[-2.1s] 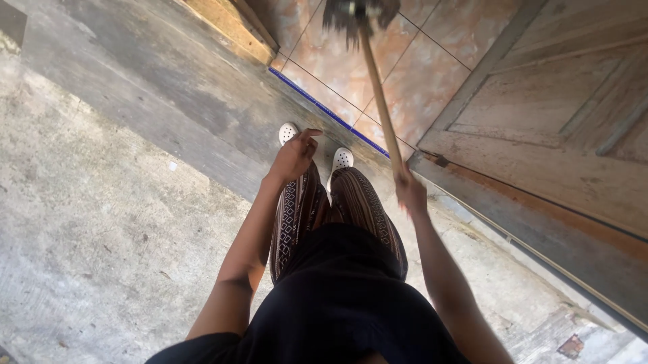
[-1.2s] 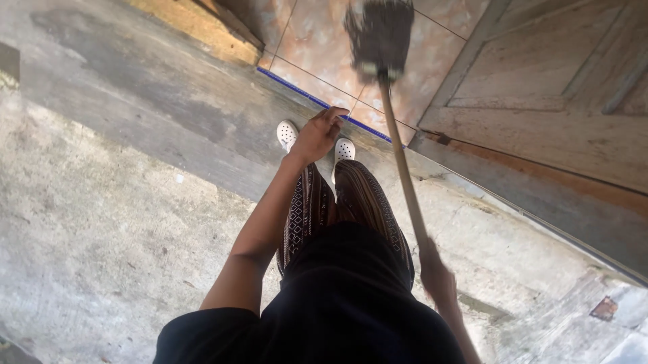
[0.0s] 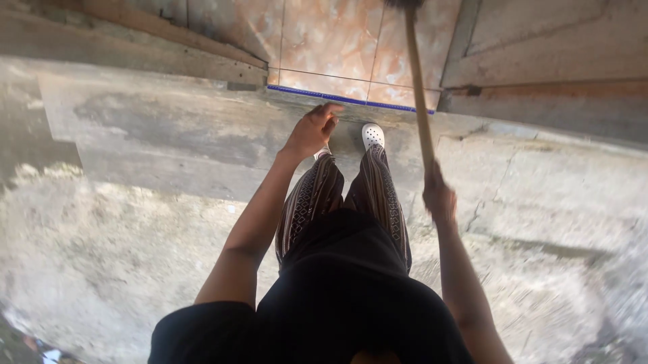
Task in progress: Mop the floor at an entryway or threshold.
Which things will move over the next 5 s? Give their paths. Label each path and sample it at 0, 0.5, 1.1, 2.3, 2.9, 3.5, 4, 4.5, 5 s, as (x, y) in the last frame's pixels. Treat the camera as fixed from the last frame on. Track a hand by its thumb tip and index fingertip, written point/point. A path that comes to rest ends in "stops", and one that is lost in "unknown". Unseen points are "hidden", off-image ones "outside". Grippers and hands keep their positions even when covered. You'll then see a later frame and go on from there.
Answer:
wooden-handled string mop: (417, 73) (408, 141) (375, 36) (313, 46) (373, 108) (431, 153) (321, 123) (437, 166) (394, 79)
left hand: (335, 121)/(340, 107) (344, 128)/(352, 116) (289, 145)/(292, 130) (300, 140)/(303, 124) (421, 169)/(430, 148) (457, 209)/(458, 206) (378, 161)/(374, 146) (464, 236)/(471, 221) (426, 148)/(431, 134)
right hand: (428, 176)/(435, 158) (408, 245)/(424, 233) (387, 104)/(397, 84) (343, 102)/(347, 82) (436, 197)/(445, 181) (481, 257)/(497, 244) (399, 192)/(404, 173) (493, 274)/(499, 265) (437, 181)/(438, 169)

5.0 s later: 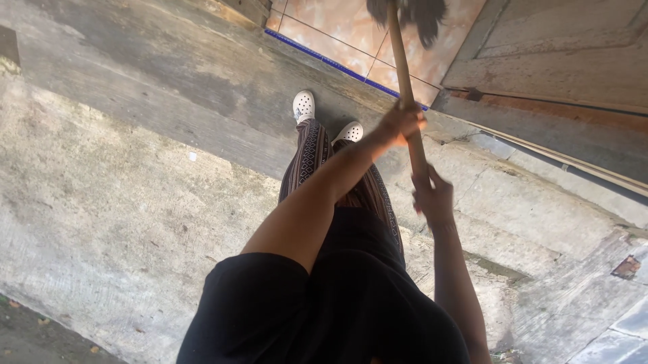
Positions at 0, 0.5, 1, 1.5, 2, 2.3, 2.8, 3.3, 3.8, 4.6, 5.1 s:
wooden-handled string mop: (400, 59) (345, 50) (419, 153) (455, 32) (437, 38) (391, 138) (442, 12) (437, 12) (393, 169) (440, 9) (401, 138)
left hand: (410, 141)/(418, 128) (380, 115)/(387, 93) (427, 211)/(443, 196) (389, 103)/(393, 84) (374, 96)/(379, 84) (385, 98)/(390, 91) (328, 79)/(333, 70) (335, 70)/(343, 62) (376, 104)/(383, 96) (312, 97)/(319, 90) (343, 95)/(350, 88)
right hand: (413, 174)/(417, 162) (395, 152)/(407, 127) (442, 263)/(454, 251) (451, 108)/(460, 97) (420, 125)/(433, 112) (384, 251)/(397, 235) (438, 79)/(448, 63) (428, 96)/(438, 82) (383, 274)/(396, 262) (433, 46)/(447, 23) (432, 249)/(446, 226)

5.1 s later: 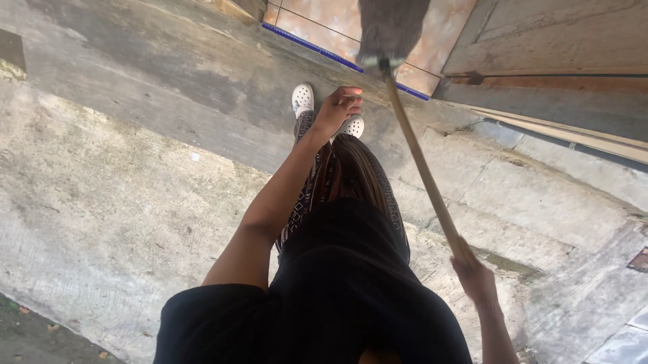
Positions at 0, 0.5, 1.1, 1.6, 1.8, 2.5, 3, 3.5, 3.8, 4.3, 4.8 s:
wooden-handled string mop: (412, 142) (411, 135) (350, 96) (402, 163) (408, 113) outside (286, 18) (369, 132) (356, 88) outside (372, 60)
left hand: (352, 100)/(359, 92) (320, 108)/(326, 102) (284, 94)/(291, 87) (329, 98)/(336, 92) (311, 99)/(317, 92) (237, 99)/(244, 92) (264, 88)/(271, 83) (323, 93)/(331, 85) (304, 83)/(311, 76) (237, 68)/(245, 60) (289, 59)/(298, 54)
right hand: (447, 255)/(461, 231) (491, 233)/(490, 209) (419, 196)/(422, 175) (408, 273)/(419, 260) (405, 234)/(425, 214) (303, 34)/(315, 3) (348, 97)/(351, 73) (408, 246)/(413, 226) (385, 201)/(385, 193) (361, 17)/(368, 0) (386, 178)/(391, 160)

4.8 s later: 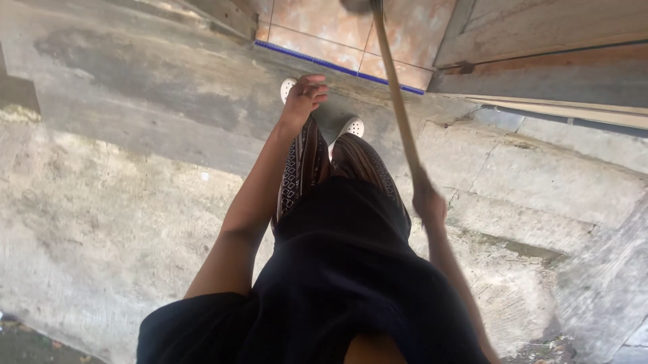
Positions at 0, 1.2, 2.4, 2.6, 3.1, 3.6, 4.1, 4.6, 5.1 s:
wooden-handled string mop: (391, 73) (426, 26) outside (409, 21) (383, 136) (394, 6) outside outside (358, 47)
left hand: (316, 85)/(322, 79) (319, 91)/(326, 83) (273, 80)/(280, 73) (280, 74)/(288, 66) (329, 88)/(337, 80) (275, 90)/(281, 83) (257, 98)/(263, 92) (297, 86)/(303, 80) (367, 103)/(367, 101)
right hand: (420, 181)/(421, 163) (431, 110)/(437, 96) (412, 49)/(423, 32) (406, 77)/(417, 58) (388, 248)/(399, 230) (379, 92)/(390, 82) (345, 28)/(362, 22) (360, 71)/(369, 52) (415, 126)/(423, 104)

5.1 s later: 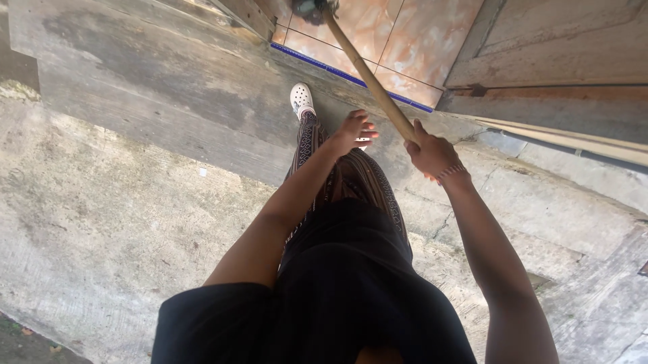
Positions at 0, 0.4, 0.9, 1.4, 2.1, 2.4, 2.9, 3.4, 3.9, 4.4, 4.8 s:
wooden-handled string mop: (356, 61) (383, 102) (429, 147) (317, 115) (431, 166) (434, 164) (313, 115) (383, 155) (434, 134) (443, 113) (403, 161)
left hand: (363, 115)/(364, 112) (415, 141)/(416, 152) (452, 187)/(434, 177) (352, 134)/(353, 137) (448, 207)/(419, 178) (450, 203)/(425, 179) (340, 143)/(323, 130) (417, 208)/(416, 209) (427, 186)/(424, 161) (400, 174)/(405, 159) (402, 218)/(421, 212)
right hand: (406, 144)/(417, 123) (429, 216)/(442, 197) (438, 255)/(455, 249) (340, 208)/(354, 183) (440, 273)/(460, 258) (442, 273)/(463, 254) (336, 211)/(339, 175) (407, 280)/(425, 256) (425, 208)/(436, 197) (436, 167)/(446, 155) (417, 279)/(423, 262)

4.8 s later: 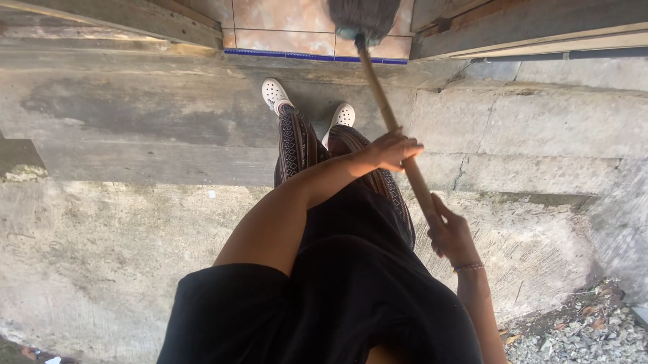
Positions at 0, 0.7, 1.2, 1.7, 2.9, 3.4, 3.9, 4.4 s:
wooden-handled string mop: (382, 101) outside outside (354, 35) outside (375, 81) outside outside
left hand: (402, 162)/(418, 149) (305, 86)/(299, 54) (304, 88)/(293, 58) (410, 90)/(420, 66) (306, 25)/outside (417, 150)/(429, 132) (388, 68)/(408, 41) (349, 42)/(352, 14)
right hand: (427, 210)/(430, 194) outside (319, 39)/(317, 18) (442, 119)/(459, 100) (311, 34)/(313, 10) (442, 173)/(454, 161) (408, 46)/(412, 36) (399, 37)/(402, 22)

